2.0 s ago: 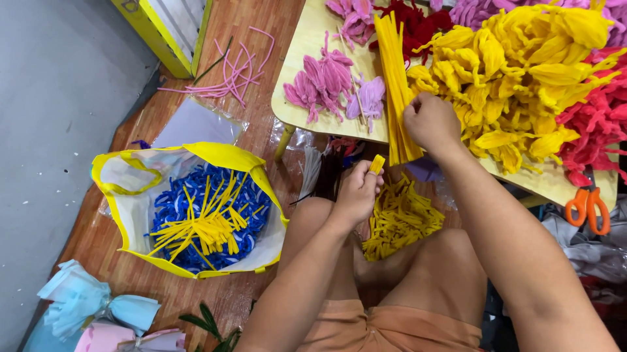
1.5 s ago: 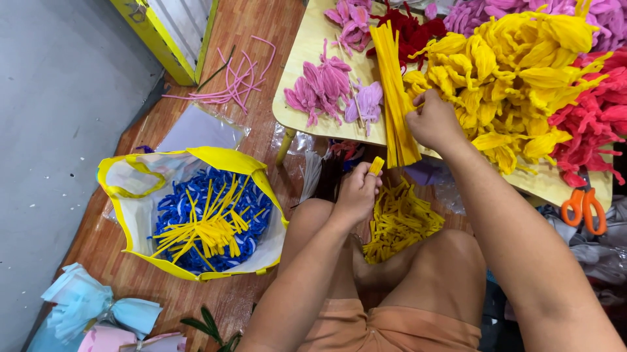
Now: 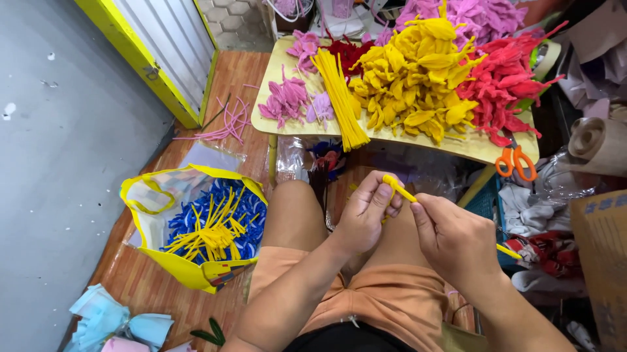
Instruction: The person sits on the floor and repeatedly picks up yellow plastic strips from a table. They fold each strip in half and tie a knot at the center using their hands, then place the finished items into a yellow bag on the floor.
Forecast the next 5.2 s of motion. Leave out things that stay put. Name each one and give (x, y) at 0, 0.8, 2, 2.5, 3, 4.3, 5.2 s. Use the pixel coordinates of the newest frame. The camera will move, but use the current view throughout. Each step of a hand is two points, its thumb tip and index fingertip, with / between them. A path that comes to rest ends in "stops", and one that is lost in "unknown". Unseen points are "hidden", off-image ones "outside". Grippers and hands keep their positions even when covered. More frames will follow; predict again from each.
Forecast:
folded bunch of yellow pipe cleaners: (389, 181) (410, 194) (399, 183) (398, 181) (401, 180) (410, 201) hidden
yellow pipe cleaner: (411, 198) (436, 211) (466, 228) (466, 232) (468, 232) (416, 202) (416, 196)
left hand: (389, 187)/(401, 190) (408, 198)/(423, 196) (396, 187)/(411, 184) (395, 184)/(409, 181) (399, 184)/(412, 179) (409, 201)/(420, 189) (347, 167)/(357, 168)
right hand: (417, 205)/(417, 198) (432, 207)/(431, 206) unknown

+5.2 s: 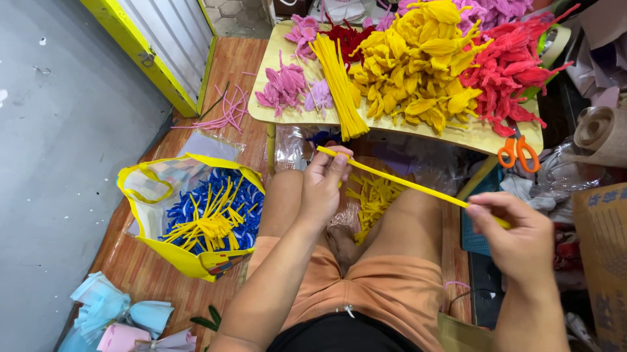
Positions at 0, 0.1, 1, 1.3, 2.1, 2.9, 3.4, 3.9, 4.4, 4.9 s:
yellow pipe cleaner: (411, 185) (427, 190) (406, 230) (433, 194) (434, 208) (418, 180) (433, 203) (438, 306) (422, 216) (432, 246)
left hand: (342, 155)/(352, 156) (346, 159)/(354, 158) (399, 202)/(399, 212) (413, 212)/(417, 212) (411, 223)/(416, 229) (384, 194)/(381, 195) (386, 210)/(377, 215) (394, 270)/(385, 278) (389, 233)/(386, 232) (395, 244)/(384, 244)
right hand: (470, 207)/(472, 202) (497, 207)/(504, 201) (392, 196)/(387, 185) (482, 160)/(469, 154) (505, 152)/(502, 152) (399, 190)/(397, 214) (397, 205)/(395, 224) (399, 270)/(402, 272) (406, 232)/(399, 226) (412, 236)/(403, 238)

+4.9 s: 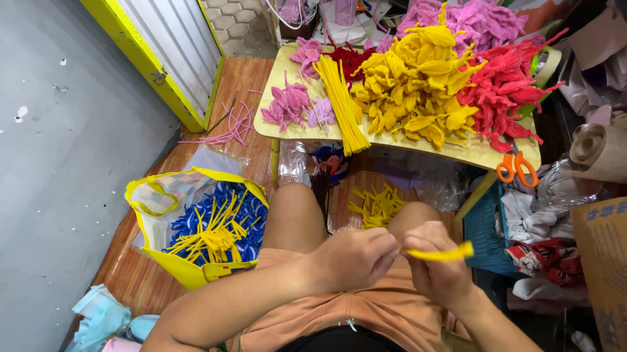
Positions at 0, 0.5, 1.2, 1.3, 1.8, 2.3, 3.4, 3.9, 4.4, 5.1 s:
yellow pipe cleaner: (431, 255) (406, 244) (311, 184) (252, 179) (203, 236) hidden hidden hidden hidden hidden
bunch of yellow pipe cleaners: hidden hidden hidden hidden hidden hidden (362, 114) (369, 100) (359, 195) (376, 250)
left hand: (395, 254)/(385, 254) (390, 243)/(386, 247) (313, 210)/(315, 218) (275, 195)/(282, 196) (212, 238)/(217, 236) (306, 153)/(310, 146) (357, 141)/(356, 130) (361, 144)/(354, 133) (339, 144)/(356, 139) (345, 159)/(360, 155)
right hand: (412, 246)/(403, 248) (400, 241)/(396, 241) (321, 207)/(327, 210) (287, 192)/(282, 169) (312, 187)/(311, 178) (358, 129)/(361, 124) (361, 122)/(364, 126) (371, 113)/(372, 115) (372, 224)/(373, 224) (392, 309)/(379, 297)

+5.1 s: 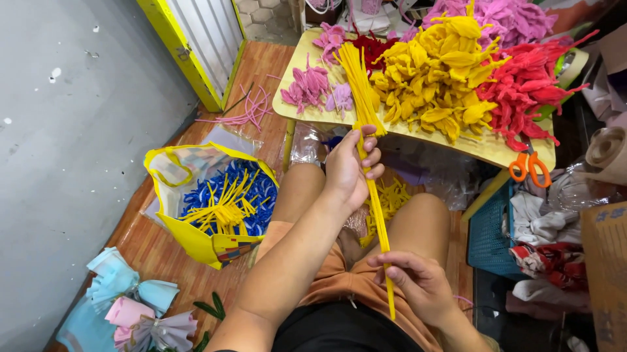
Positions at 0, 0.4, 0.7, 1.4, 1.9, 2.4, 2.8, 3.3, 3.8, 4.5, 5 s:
bunch of yellow pipe cleaners: (379, 217) (375, 215) (376, 218) (396, 207) (401, 207) (381, 201) (385, 203) (385, 205) (383, 205) (390, 224) (407, 209)
left hand: (359, 132)/(373, 129) (354, 130)/(368, 125) (355, 130)/(367, 127) (403, 160)/(413, 173) (408, 179)/(417, 194) (371, 158)/(368, 162) (386, 163)/(383, 170) (384, 160)/(383, 168) (385, 161)/(383, 165) (394, 184)/(397, 189) (406, 197)/(418, 207)
right hand: (389, 271)/(378, 260) (386, 271)/(377, 264) (390, 273)/(377, 268) (401, 214)/(391, 216) (400, 202)/(393, 206) (417, 223)/(414, 201) (390, 231)/(376, 226) (394, 226)/(383, 240) (385, 230)/(381, 224) (408, 227)/(384, 228) (396, 226)/(392, 229)

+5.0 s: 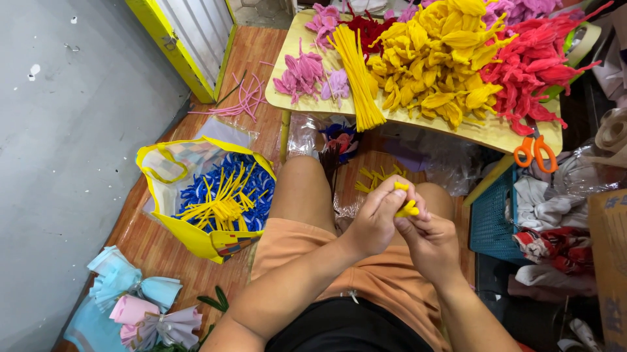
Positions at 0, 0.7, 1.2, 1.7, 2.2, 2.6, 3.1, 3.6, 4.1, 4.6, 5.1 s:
bunch of yellow pipe cleaners: (407, 202) (395, 204) (388, 203) (388, 198) (378, 193) (380, 179) (361, 145) (362, 143) (346, 134) (392, 165) (422, 190)
yellow pipe cleaner: hidden hidden hidden hidden hidden hidden hidden hidden outside (392, 182) (458, 228)
left hand: (406, 191)/(418, 202) (395, 173)/(407, 182) (390, 168)/(399, 177) (388, 167)/(401, 175) (376, 168)/(387, 173) (371, 183)/(372, 187) (359, 147)/(363, 154) (359, 146)/(365, 152) (346, 136)/(352, 146) (393, 173)/(403, 181) (423, 195)/(441, 191)
right hand: (396, 220)/(392, 223) (393, 214)/(388, 208) (398, 212)/(383, 211) (385, 205)/(380, 195) (378, 198)/(376, 197) (385, 182)/(386, 165) (376, 81)/(378, 83) (372, 75)/(373, 83) (426, 37)/(428, 54) (427, 197)/(420, 180) (492, 213)/(485, 205)

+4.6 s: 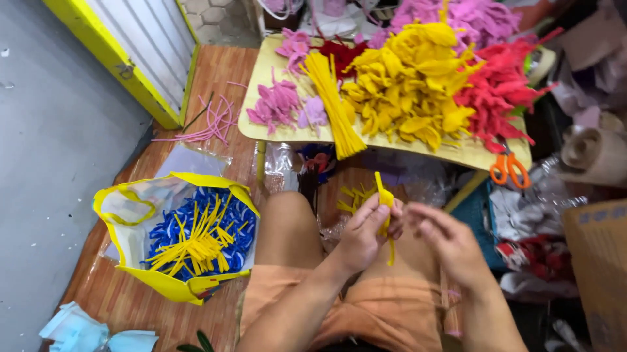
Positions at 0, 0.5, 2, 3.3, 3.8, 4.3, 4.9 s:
bunch of yellow pipe cleaners: (386, 199) (422, 229) (443, 251) (435, 249) hidden hidden hidden
yellow pipe cleaner: (387, 217) (462, 265) (458, 257) (456, 257) (437, 231) (438, 270) (421, 279)
left hand: (387, 207)/(398, 215) (424, 235)/(441, 228) (447, 257)/(457, 239) (447, 254)/(462, 236) (354, 198)/(367, 198) (419, 240)/(418, 250) (426, 250)/(424, 257)
right hand: (421, 225)/(411, 207) (493, 247)/(485, 239) (461, 256)/(457, 260) (455, 256)/(455, 257) (519, 260)/(517, 256) (473, 216)/(462, 207) (412, 240)/(405, 229)

